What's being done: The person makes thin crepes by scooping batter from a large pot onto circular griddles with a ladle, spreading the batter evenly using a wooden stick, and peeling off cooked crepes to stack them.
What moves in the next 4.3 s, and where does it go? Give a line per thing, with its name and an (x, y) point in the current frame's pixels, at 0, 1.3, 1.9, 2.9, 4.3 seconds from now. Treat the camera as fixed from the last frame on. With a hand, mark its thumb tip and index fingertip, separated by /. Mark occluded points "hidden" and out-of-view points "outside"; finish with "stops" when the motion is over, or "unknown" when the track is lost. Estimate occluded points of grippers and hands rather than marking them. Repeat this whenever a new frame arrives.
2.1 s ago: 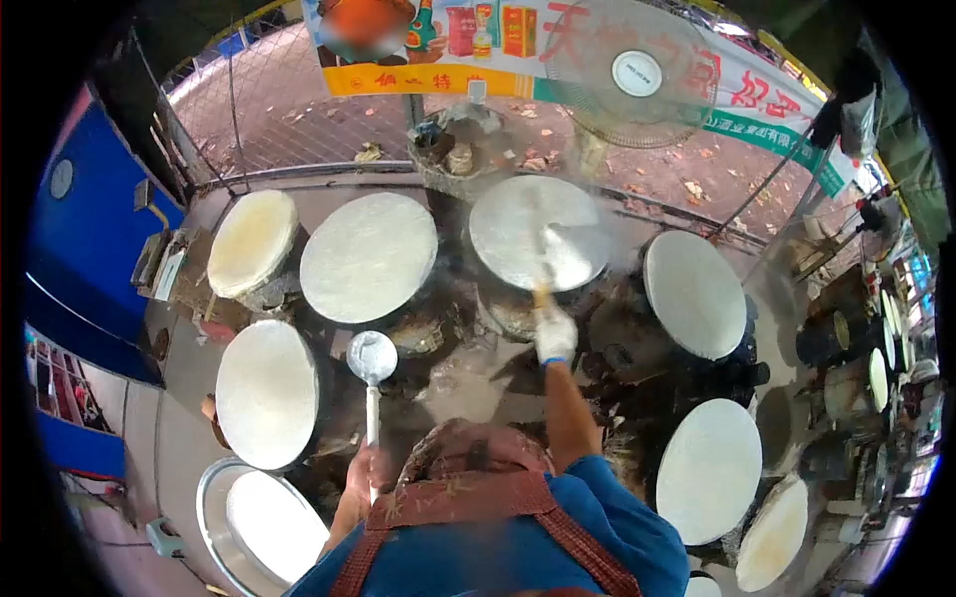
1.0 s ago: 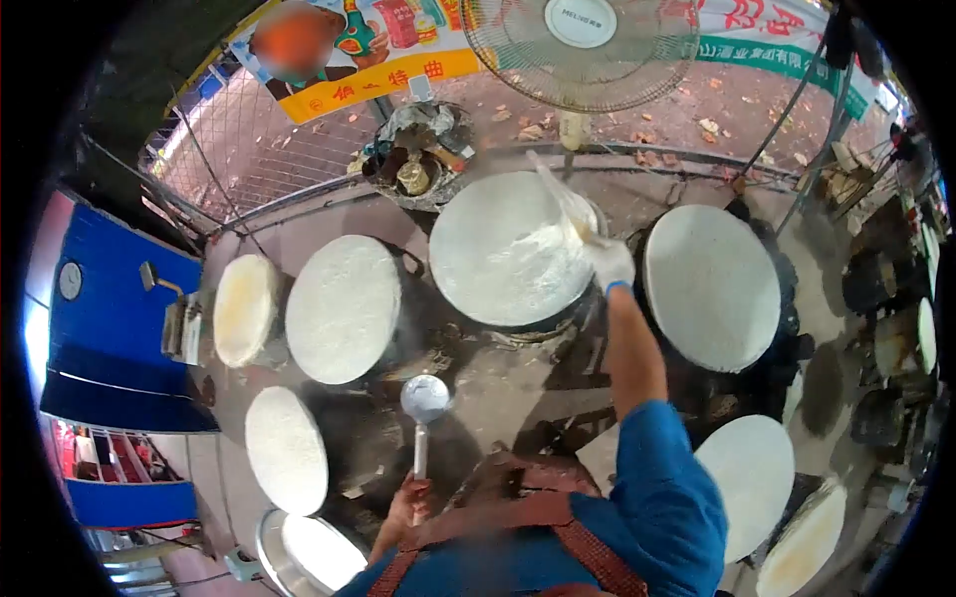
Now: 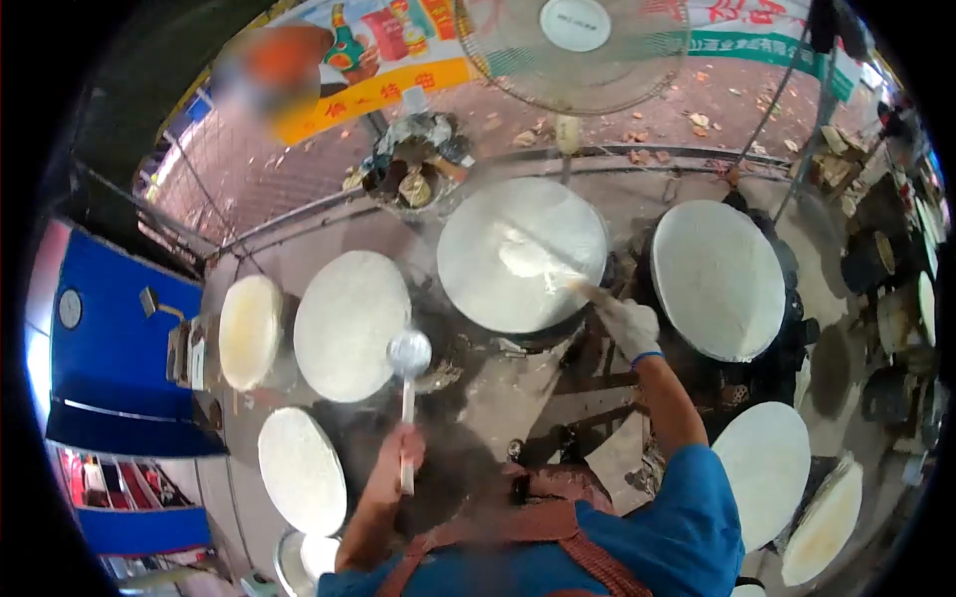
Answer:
metal ladle with white handle: (409, 391) (529, 401) (549, 365) (672, 474) (426, 551)
long wooden spreading stick: (556, 264) (622, 296) (702, 220) outside (707, 378)
thin round crepe: (719, 279) (719, 279) (722, 277) (824, 519) hidden
left hand: (411, 426)/(400, 442) (515, 421)/(534, 421) (531, 382)/(528, 388) (652, 480)/(665, 491) (433, 563)/(442, 555)
right hand: (603, 311)/(609, 306) (646, 382)/(662, 378) (727, 284)/(733, 283) (800, 577)/(795, 576) (674, 397)/(663, 388)

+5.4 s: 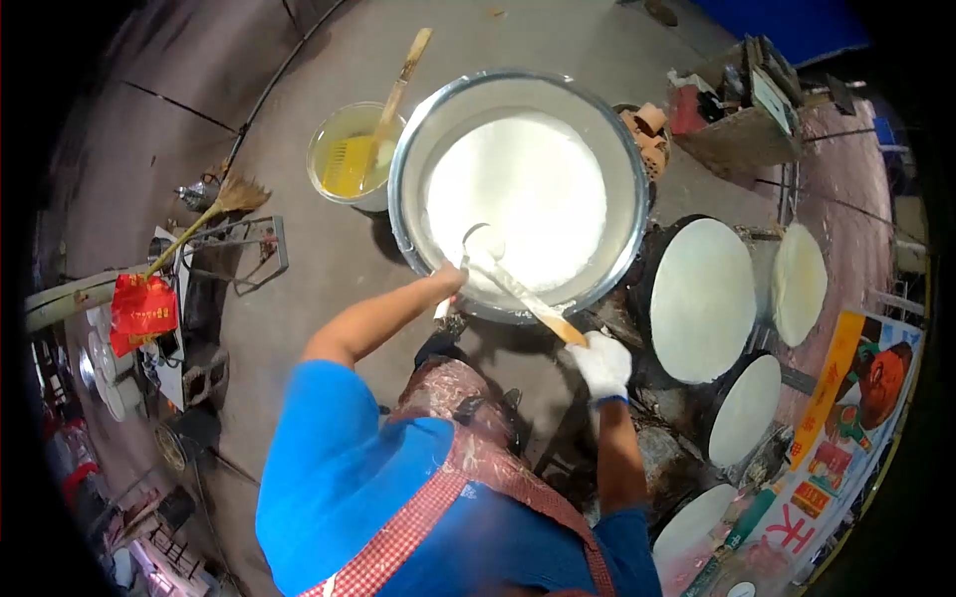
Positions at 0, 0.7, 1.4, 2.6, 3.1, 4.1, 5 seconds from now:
metal ladle with white handle: (465, 269) (798, 264) (694, 427) outside (659, 566) (667, 564) (673, 558)
long wooden spreading stick: (535, 304) (749, 269) (656, 443) outside outside outside outside
left hand: (468, 275)/(460, 278) (698, 398)/(700, 285) (669, 429)/(662, 436) outside (664, 551)/(668, 562) (657, 565)/(669, 558) (659, 563)/(673, 553)
right hand: (572, 344)/(589, 348) (706, 387)/(720, 372) (613, 489)/(607, 482) outside outside outside outside

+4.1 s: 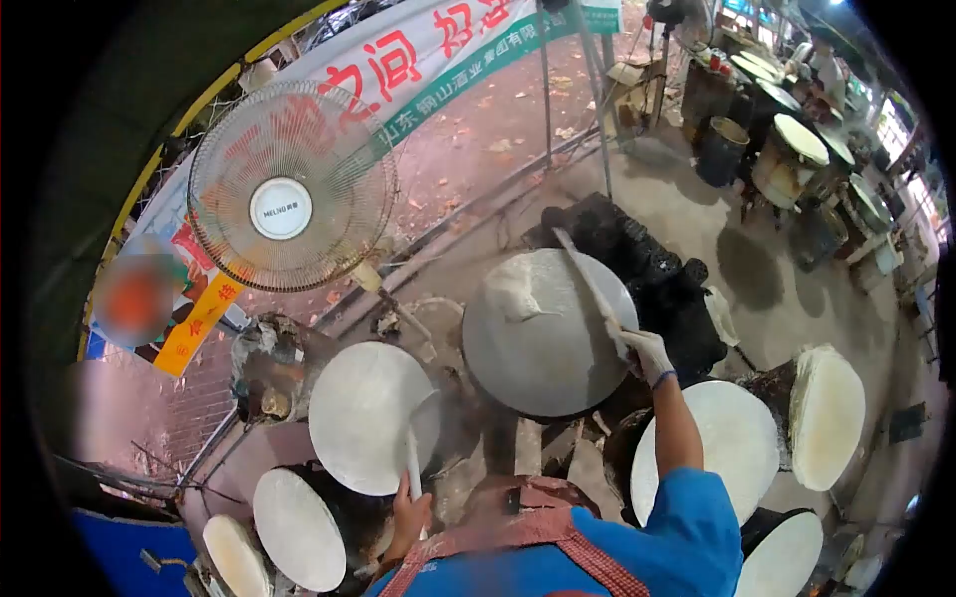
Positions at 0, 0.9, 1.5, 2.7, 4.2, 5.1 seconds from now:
metal ladle with white handle: (414, 448) (402, 467) (397, 485) (349, 525) (388, 498) (397, 471)
long wooden spreading stick: (595, 294) (529, 325) (537, 367) (509, 433) (629, 317) (584, 361)
left hand: (429, 499)/(408, 469) (425, 512)/(401, 486) (426, 528)/(399, 507) (362, 566)/(350, 536) (399, 544)/(389, 522) (395, 495)/(388, 512)
right hand: (621, 341)/(620, 348) (595, 341)/(593, 343) (617, 361)/(607, 359) (516, 477)/(528, 466) (623, 369)/(623, 369) (606, 396)/(610, 393)

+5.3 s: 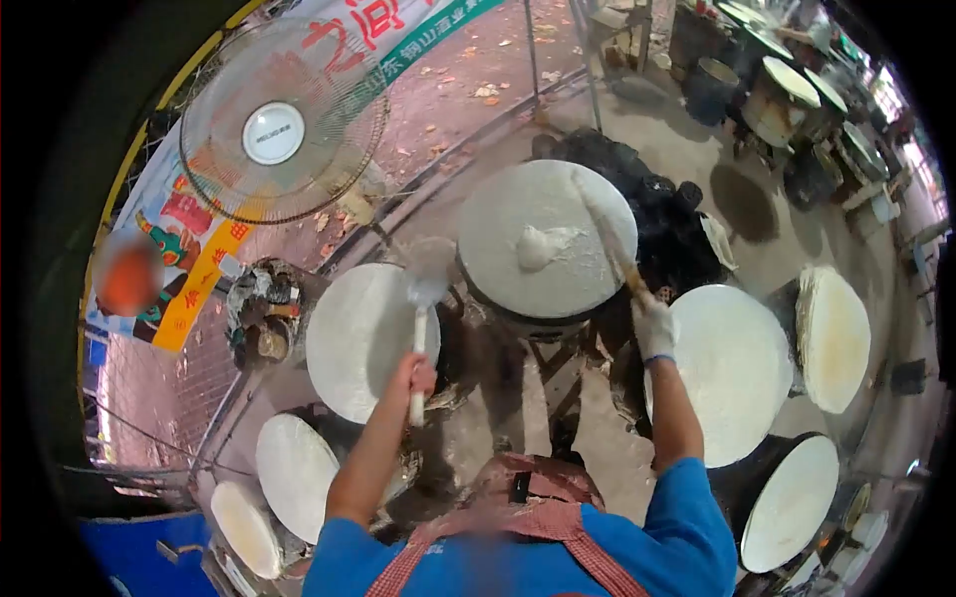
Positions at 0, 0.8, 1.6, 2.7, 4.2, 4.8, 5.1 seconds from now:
metal ladle with white handle: (421, 328) (440, 394) outside outside outside outside outside
long wooden spreading stick: (612, 243) (511, 335) (390, 579) outside (230, 565) outside outside
thin round crepe: outside outside outside outside (248, 532) stops
left hand: (422, 352)/(414, 366) (441, 410)/(444, 414) outside outside outside outside outside
right hand: (631, 302)/(632, 297) (572, 413)/(577, 391) (433, 568)/(430, 553) outside (250, 559)/(244, 545) outside outside

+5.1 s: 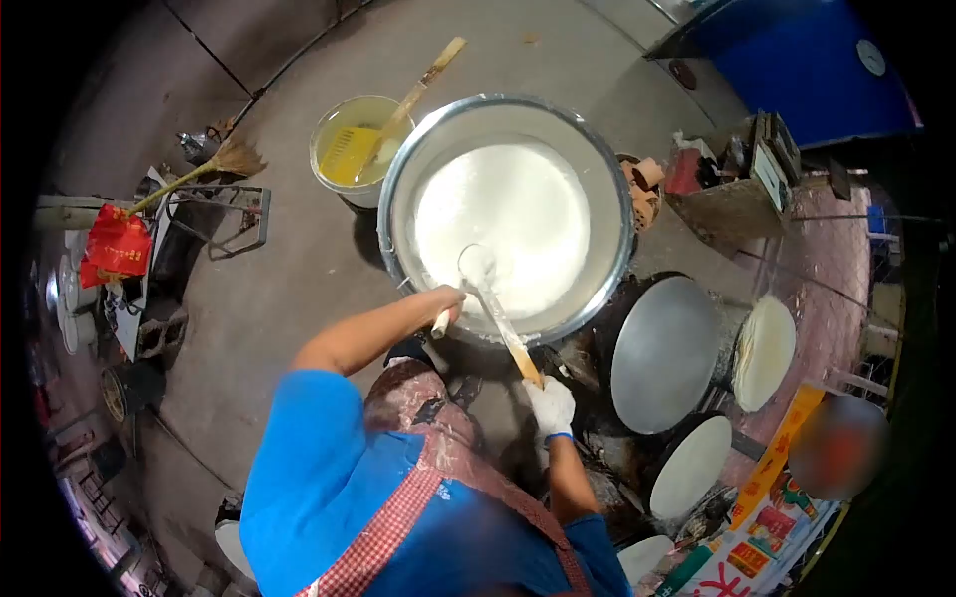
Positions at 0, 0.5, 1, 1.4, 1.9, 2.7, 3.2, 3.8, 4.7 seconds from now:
metal ladle with white handle: (460, 291) (637, 431) (597, 340) (619, 410) (695, 372) (615, 338) (606, 337) (541, 353) (500, 365)
long wooden spreading stick: (505, 328) (692, 310) (617, 390) (589, 466) (680, 432) (689, 422) (695, 370) (700, 382) (687, 392)
left hand: (466, 293)/(462, 300) (583, 517)/(591, 376) (534, 387)/(512, 383) (613, 404)/(616, 417) (678, 384)/(693, 369) (556, 360)/(595, 337) (546, 364)/(584, 338) (514, 407)/(515, 366) (485, 422)/(482, 384)
right hand: (528, 382)/(541, 385) (655, 424)/(669, 406) (590, 475)/(590, 462) (559, 525)/(562, 523) (642, 472)/(657, 466) (662, 438)/(663, 432) (656, 424)/(659, 416) (680, 437)/(675, 438) (688, 440)/(685, 444)

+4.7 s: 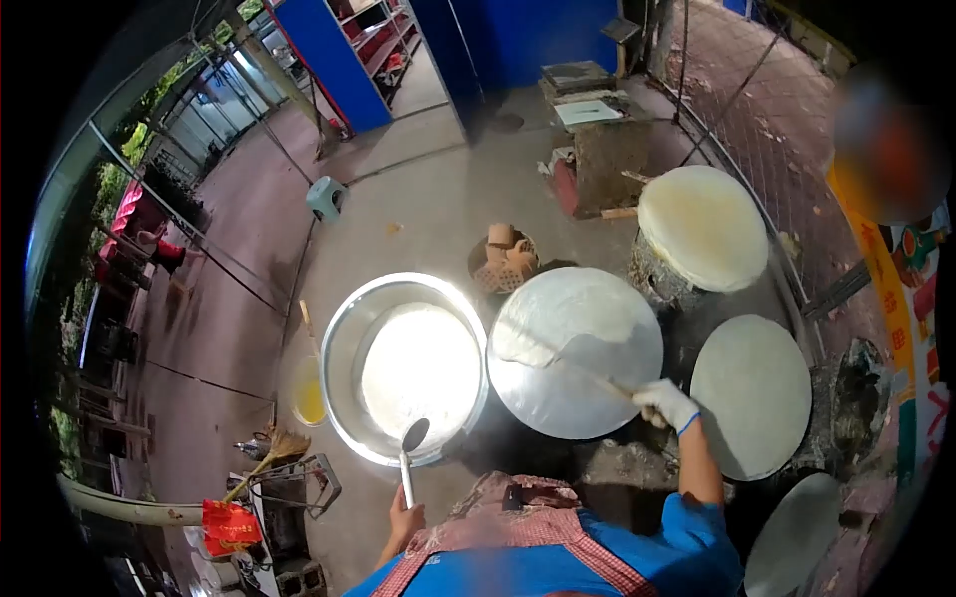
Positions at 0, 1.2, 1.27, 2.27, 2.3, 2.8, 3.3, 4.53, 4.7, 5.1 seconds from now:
metal ladle with white handle: (405, 463) (385, 488) (383, 487) (349, 511) (350, 513) (392, 505) (423, 500) (424, 440) (453, 408) (500, 418)
long wooden spreading stick: (575, 366) (553, 396) (569, 421) (577, 451) (585, 450) (565, 440) (620, 442) (600, 396) (592, 406) (549, 432)
left hand: (421, 507)/(405, 482) (400, 529)/(382, 507) (396, 528)/(381, 505) (346, 539)/(345, 548) (346, 541)/(345, 549) (382, 532)/(376, 537) (414, 531)/(404, 539) (416, 463)/(404, 473) (448, 426)/(437, 438) (501, 436)/(507, 432)
right hand: (639, 400)/(643, 405) (627, 410)/(636, 413) (650, 443)/(655, 449) (572, 505)/(584, 497) (580, 507)/(592, 499) (566, 485)/(575, 483) (613, 493)/(621, 485) (626, 450)/(633, 443) (613, 468)/(622, 459) (554, 498)/(561, 495)

